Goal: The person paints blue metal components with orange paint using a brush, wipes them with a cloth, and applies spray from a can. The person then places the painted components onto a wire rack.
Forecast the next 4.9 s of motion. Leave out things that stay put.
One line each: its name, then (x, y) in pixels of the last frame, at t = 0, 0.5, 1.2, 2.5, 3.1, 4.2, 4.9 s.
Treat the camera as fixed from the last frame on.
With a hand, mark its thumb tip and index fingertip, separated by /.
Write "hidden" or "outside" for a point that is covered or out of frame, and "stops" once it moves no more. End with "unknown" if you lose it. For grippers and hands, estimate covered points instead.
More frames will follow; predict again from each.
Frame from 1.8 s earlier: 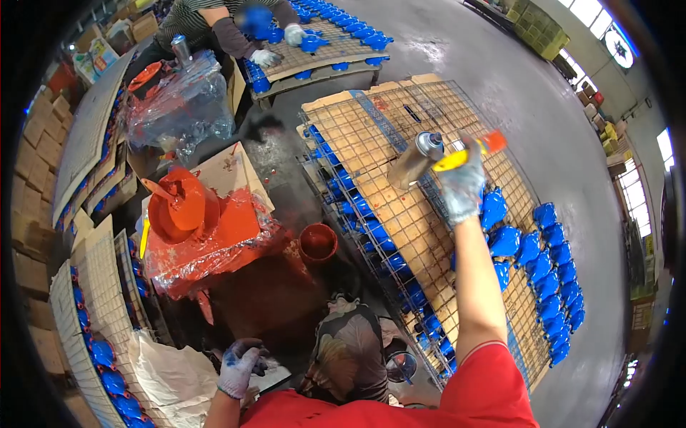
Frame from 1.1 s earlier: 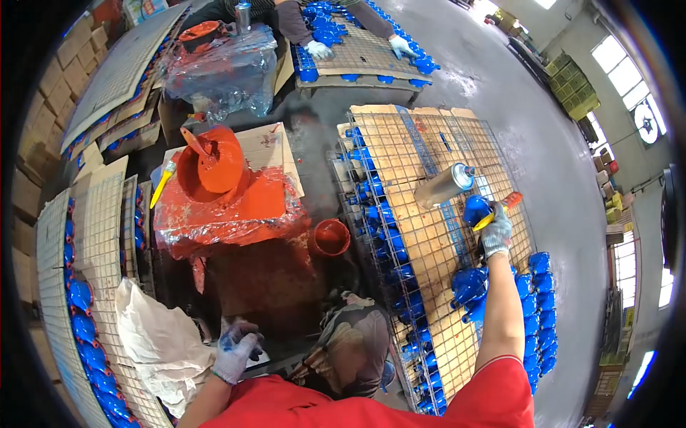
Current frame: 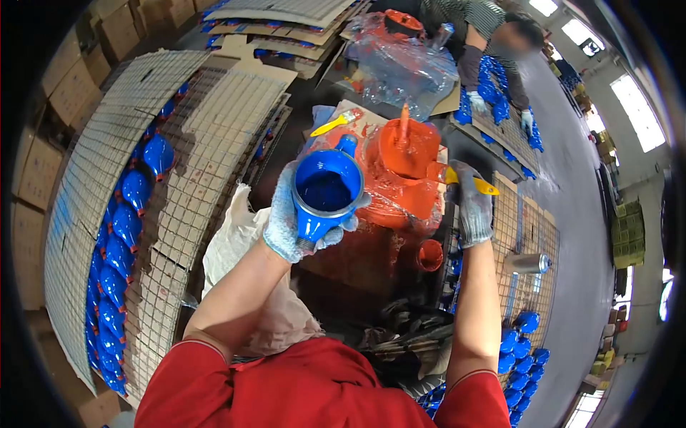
yellow-handled paintbrush: (461, 179) (442, 168) (480, 260) (435, 365) (439, 390) (432, 331) (457, 282)
blue metal valve housing: (327, 190) (325, 182) (358, 262) (348, 284) (340, 316) (348, 300) (365, 311)
left hand: (295, 157)/(356, 175) (280, 155)/(334, 162) (348, 301)/(356, 225) (367, 323)/(339, 258) (319, 287)/(371, 315) (316, 275)/(365, 302) (358, 334)/(378, 290)
right hand: (460, 167)/(453, 167) (437, 162)/(435, 162) (492, 273)/(493, 253) (413, 362)/(429, 352) (428, 403)/(443, 397) (435, 347)/(440, 337) (452, 275)/(449, 271)

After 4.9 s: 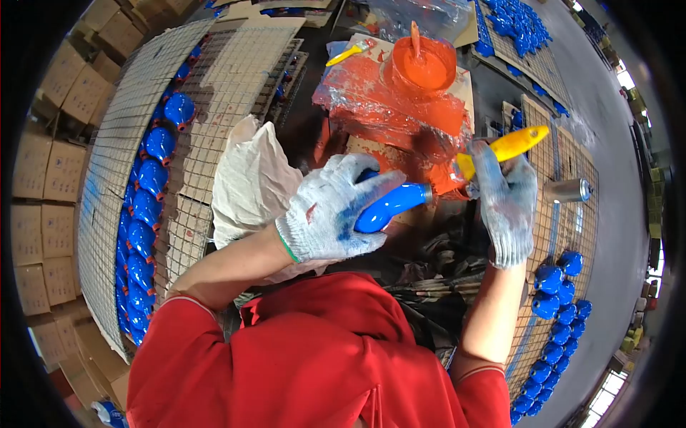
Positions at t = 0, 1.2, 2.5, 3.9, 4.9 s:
yellow-handled paintbrush: (485, 157) (487, 165) (484, 159) (512, 210) (463, 158)
blue metal valve housing: (384, 201) (374, 201) (385, 181) (394, 236) (223, 84)
left hand: (378, 230)/(394, 169) (375, 206)/(385, 165) (367, 137)/(394, 152) (367, 215)/(423, 197) (218, 79)/(204, 81)
right hand: (476, 144)/(475, 149) (489, 164)/(487, 149) (480, 159)/(483, 143) (521, 229)/(523, 215) (451, 156)/(454, 137)

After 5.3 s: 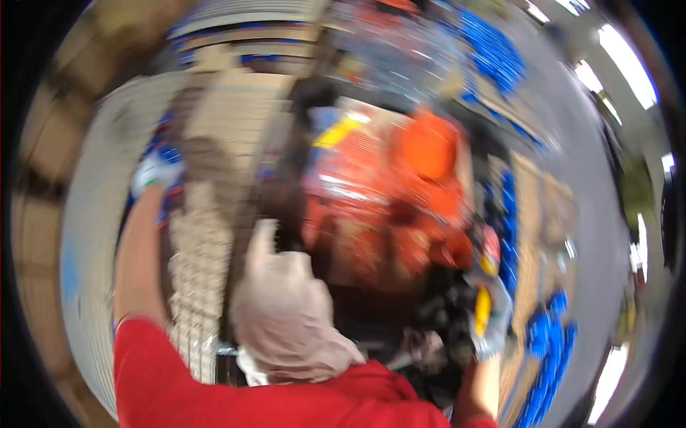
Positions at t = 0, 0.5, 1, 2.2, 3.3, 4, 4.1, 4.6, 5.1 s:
yellow-handled paintbrush: (486, 284) (550, 332) (587, 340) (473, 173) (511, 299) (542, 289) stops
blue metal valve housing: (539, 326) (539, 326) (554, 334) (374, 223) (457, 302) (492, 271) (492, 263) (504, 246) (501, 266)
silver spray can: (557, 255) (557, 255) (557, 255) (557, 255) (557, 255) (563, 253) (560, 248) (563, 307) (511, 355)
left hand: (180, 160)/(161, 158) (224, 186)/(208, 164) (492, 304)/(483, 284) (322, 198)/(389, 198) (440, 269)/(488, 290) (488, 248)/(512, 261) (488, 238)/(510, 252) (494, 217)/(520, 230) (500, 242)/(522, 251)
right hand: (468, 299)/(475, 283) (530, 333)/(542, 324) (574, 338)/(582, 330) (474, 174)/(471, 166) (505, 290)/(495, 273) (568, 256)/(584, 260) (565, 246)/(582, 251) (584, 306)/(597, 296) (525, 349)/(558, 322)

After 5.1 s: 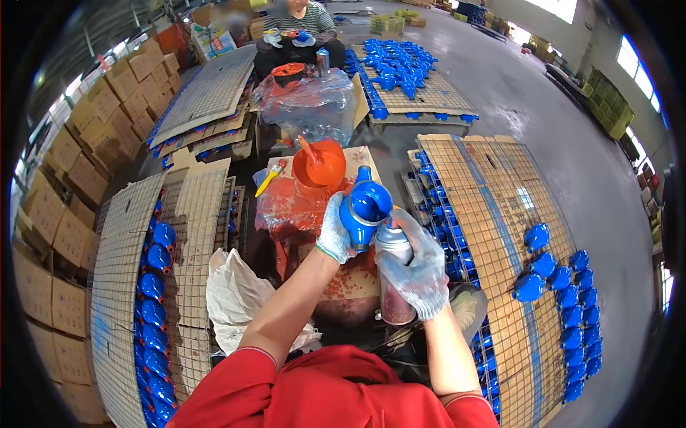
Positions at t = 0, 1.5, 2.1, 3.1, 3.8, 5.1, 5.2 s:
yellow-handled paintbrush: (396, 209) (396, 209) (349, 166) (356, 185) (341, 226) (362, 225) (357, 222)
blue metal valve housing: (364, 210) (349, 215) (253, 210) (265, 225) (293, 256) (280, 264) (288, 264)
silver spray can: (394, 273) (499, 235) stops
left hand: (344, 191)/(375, 190) (317, 193)/(362, 195) (233, 200)/(262, 191) (273, 250)/(251, 209) (305, 283)/(270, 234) (257, 251)/(281, 233) (288, 269)/(282, 235)
right hand: (385, 254)/(399, 214) (420, 224)/(427, 194) (341, 163)/(344, 161) (360, 187)/(361, 176) (334, 230)/(338, 215) (366, 233)/(367, 219) (354, 225)/(356, 213)

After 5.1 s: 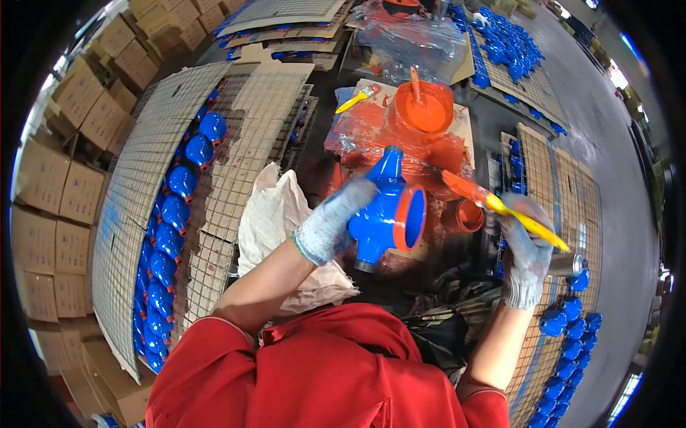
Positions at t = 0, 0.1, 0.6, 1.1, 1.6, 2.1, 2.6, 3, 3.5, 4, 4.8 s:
yellow-handled paintbrush: (502, 209) (497, 203) (472, 195) (476, 213) (495, 204) (487, 205) (475, 214) (499, 209) (498, 201) (465, 197) (489, 227)
blue metal valve housing: (386, 212) (390, 213) (400, 235) (384, 218) (397, 212) (407, 242) (378, 218) (419, 217) (406, 227) (411, 244) (388, 252)
left hand: (370, 188)/(393, 173) (394, 222)/(389, 173) (391, 259)/(415, 216) (349, 177)/(382, 185) (371, 175)/(414, 191) (402, 210)/(416, 199) (378, 186)/(439, 201) (361, 175)/(406, 184) (410, 204)/(417, 200) (405, 267)/(418, 224) (372, 202)/(424, 220)
right hand: (503, 220)/(507, 204) (494, 204)/(497, 191) (457, 193)/(459, 193) (472, 221)/(479, 211) (492, 208)/(500, 195) (478, 214)/(481, 197) (482, 228)/(491, 213) (502, 218)/(507, 203) (499, 199)/(501, 187) (454, 194)/(459, 195) (497, 243)/(500, 229)

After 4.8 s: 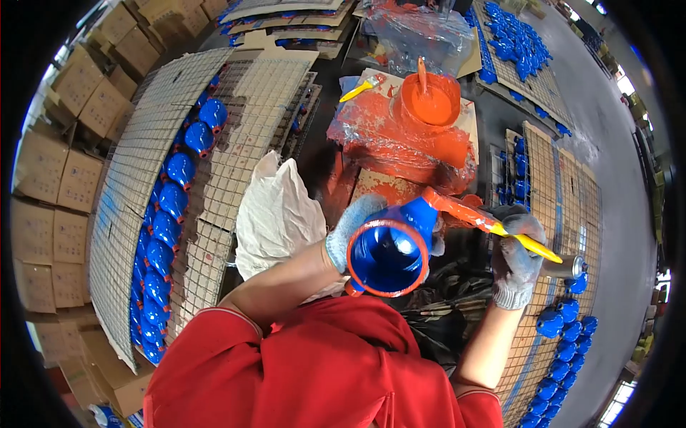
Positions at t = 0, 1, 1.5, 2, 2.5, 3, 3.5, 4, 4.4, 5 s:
yellow-handled paintbrush: (494, 226) (487, 212) (503, 223) (505, 226) (492, 205) (459, 175) (563, 244) (564, 324) (615, 330) (540, 181)
blue metal valve housing: (391, 247) (392, 221) (406, 231) (404, 219) (312, 112) (227, 86) (225, 91) stops
blue metal valve housing: (550, 323) (550, 323) (550, 323) (550, 323) (550, 323) (550, 323) (550, 323) (550, 323) (552, 319) (432, 185)
left hand: (377, 196)/(429, 216) (385, 181)/(430, 199) (395, 178)/(428, 200) (381, 169)/(419, 183) (292, 101)/(328, 98) (242, 83)/(227, 84) (244, 97)/(233, 90) (366, 116)/(363, 102) (542, 254)/(532, 246) (399, 123)/(460, 154)
right hand: (503, 244)/(506, 229) (484, 223)/(491, 211) (505, 232)/(510, 215) (504, 232)/(510, 220) (503, 209)/(500, 196) (444, 166)/(444, 163) (545, 242)/(556, 228) (551, 328)/(560, 317) (602, 337)/(616, 325) (557, 180)/(540, 161)

